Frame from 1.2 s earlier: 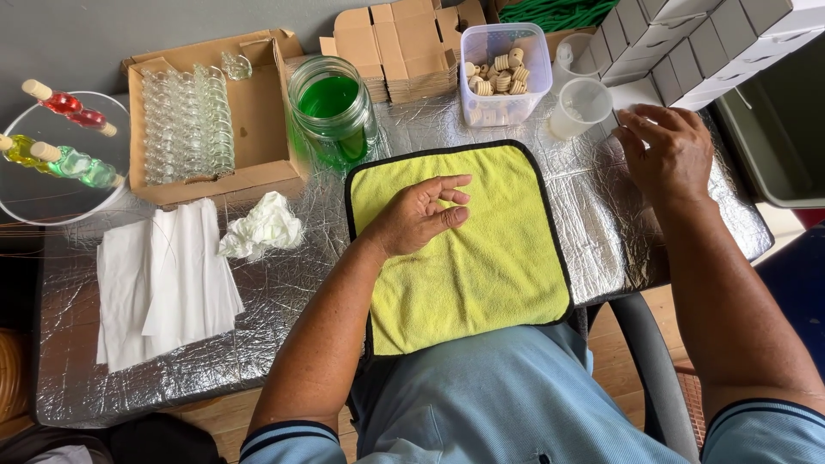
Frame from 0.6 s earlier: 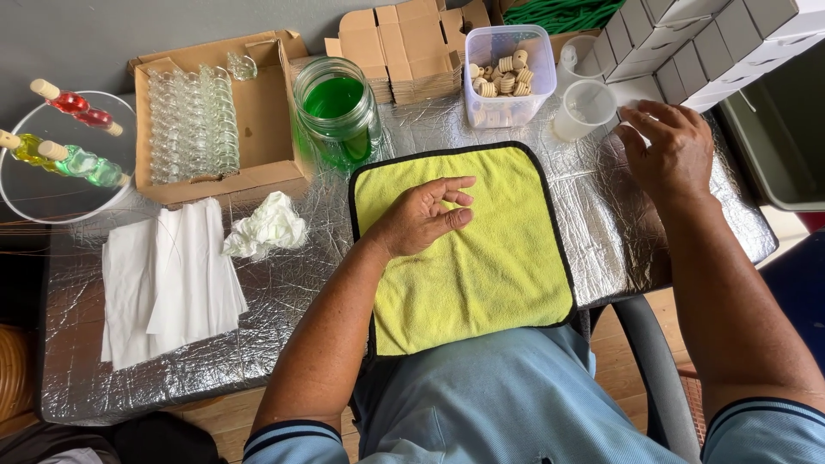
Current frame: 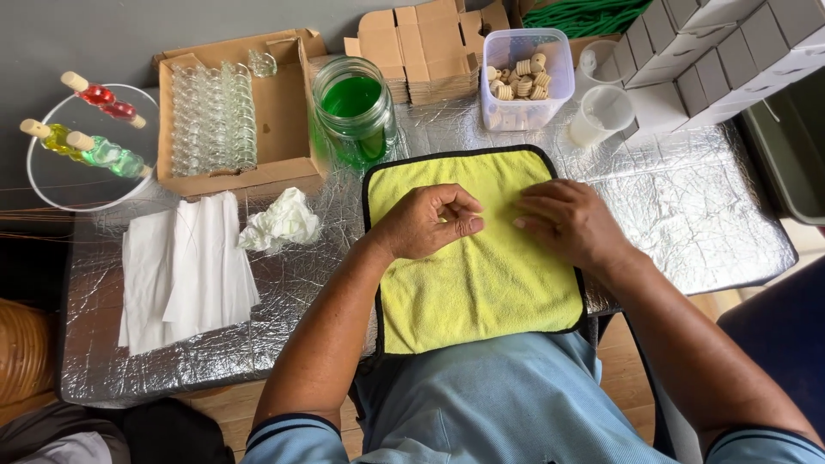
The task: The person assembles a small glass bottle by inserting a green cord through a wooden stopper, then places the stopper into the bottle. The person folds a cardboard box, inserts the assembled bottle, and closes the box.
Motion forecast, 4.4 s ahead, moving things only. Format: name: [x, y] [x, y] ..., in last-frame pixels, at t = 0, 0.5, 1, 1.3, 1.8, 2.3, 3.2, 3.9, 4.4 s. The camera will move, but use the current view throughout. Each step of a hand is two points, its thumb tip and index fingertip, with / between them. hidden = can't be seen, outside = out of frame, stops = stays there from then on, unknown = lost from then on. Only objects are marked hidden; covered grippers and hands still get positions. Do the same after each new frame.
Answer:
small clear glass bottle: [262, 63] [262, 63] [267, 63] [260, 64] [309, 104] [481, 181] hidden hidden hidden
left hand: [480, 225]/[482, 210] [247, 41]/[242, 51] [262, 44]/[244, 56] [247, 48]/[237, 58] [287, 96]/[296, 86] [475, 176]/[483, 168] [478, 178]/[483, 164] [450, 169]/[428, 181] [500, 190]/[486, 169]
right hand: [521, 218]/[514, 209] [510, 218]/[511, 199] [512, 215]/[511, 198] [512, 215]/[512, 197] [541, 178]/[538, 170] [535, 175]/[535, 152] [486, 193]/[487, 181] [487, 170]/[478, 159] [504, 156]/[488, 149]

